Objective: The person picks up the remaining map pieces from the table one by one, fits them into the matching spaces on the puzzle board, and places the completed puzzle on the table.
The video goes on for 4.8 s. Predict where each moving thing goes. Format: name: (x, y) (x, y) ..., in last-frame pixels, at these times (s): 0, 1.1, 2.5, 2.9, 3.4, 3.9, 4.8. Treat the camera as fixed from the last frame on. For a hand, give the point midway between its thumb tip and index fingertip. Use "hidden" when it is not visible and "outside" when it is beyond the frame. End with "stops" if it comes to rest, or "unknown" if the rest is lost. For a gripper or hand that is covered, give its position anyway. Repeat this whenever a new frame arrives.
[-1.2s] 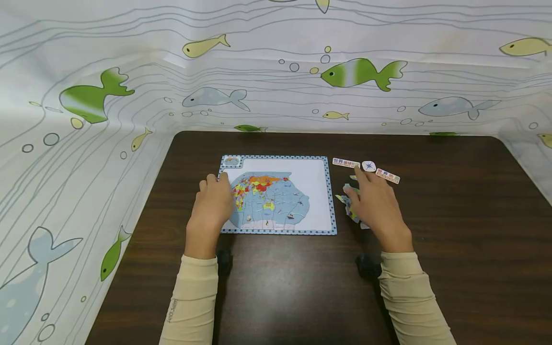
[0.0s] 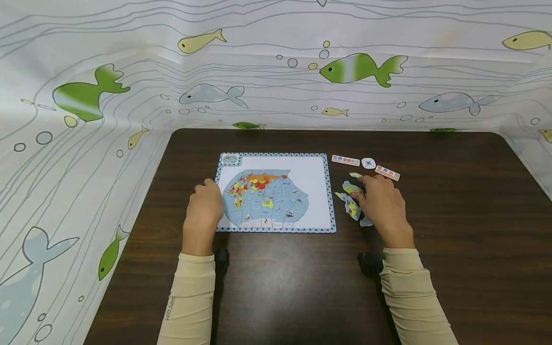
green and red North America puzzle piece: (350, 188) (346, 190) (342, 196) (341, 195) (338, 193) (337, 192) (322, 187)
right hand: (354, 187) (355, 196) (341, 192) (342, 191) (342, 189) (341, 189) (327, 184)

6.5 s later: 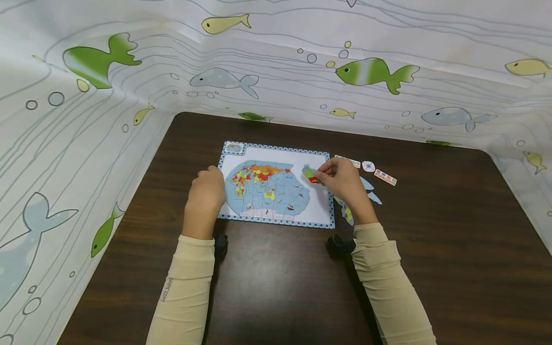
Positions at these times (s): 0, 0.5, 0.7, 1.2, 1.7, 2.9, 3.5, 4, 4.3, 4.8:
green and red North America puzzle piece: (310, 174) (306, 172) (304, 171) (301, 169) (299, 170) (298, 173) stops
right hand: (314, 174) (309, 173) (307, 172) (304, 168) (301, 168) (300, 172) stops

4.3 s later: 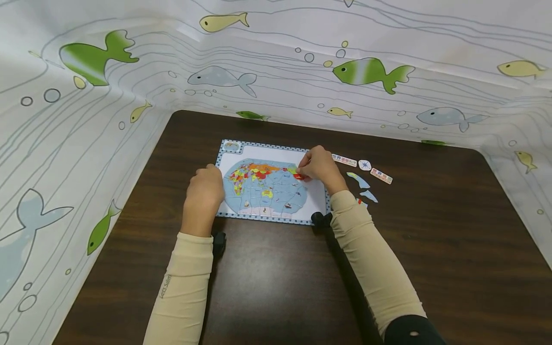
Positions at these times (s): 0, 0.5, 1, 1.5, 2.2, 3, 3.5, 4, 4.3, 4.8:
right hand: (295, 171) (295, 169) (304, 166) (319, 163) (339, 164) (359, 178) (357, 181) (358, 182) (358, 182) (355, 175)

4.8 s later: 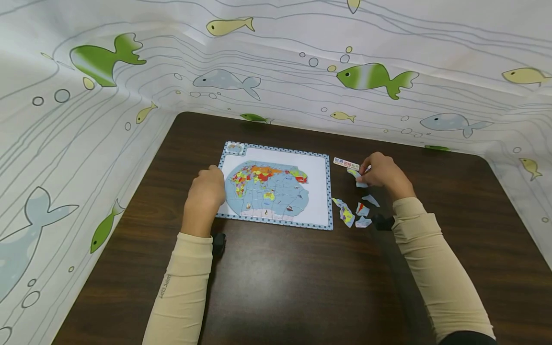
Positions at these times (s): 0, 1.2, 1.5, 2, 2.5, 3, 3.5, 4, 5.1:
curved blue and green puzzle piece: (358, 177) (335, 174) (329, 174) (321, 172) (315, 172) (310, 173) stops
right hand: (357, 179) (334, 175) (328, 175) (320, 173) (314, 173) (309, 174) stops

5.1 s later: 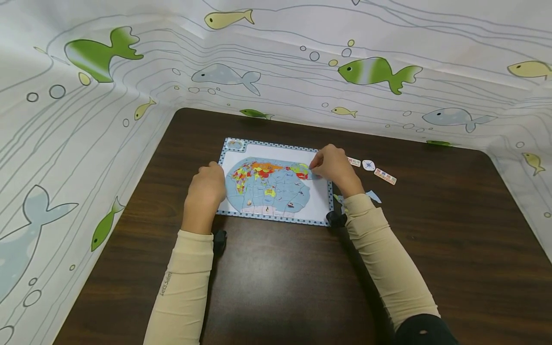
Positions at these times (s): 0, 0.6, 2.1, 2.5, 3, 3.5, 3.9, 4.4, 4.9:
orange map title strip piece: (386, 176) (386, 176) (386, 176) (385, 176) (386, 174) (385, 174) (380, 170) (362, 165) (341, 160)
right hand: (309, 170) (313, 168) (374, 167) (389, 175) (393, 179) (392, 177) (386, 172) (366, 165) (343, 161)

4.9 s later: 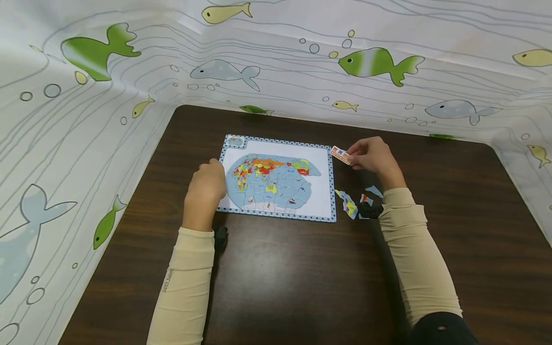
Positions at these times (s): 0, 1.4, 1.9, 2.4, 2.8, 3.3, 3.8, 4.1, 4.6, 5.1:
orange map title strip piece: (342, 155) (299, 151) (279, 148) (263, 144) (260, 145) stops
right hand: (344, 156) (301, 150) (280, 146) (265, 142) (260, 143) (259, 145) (273, 143) (290, 141) (314, 139) (352, 144)

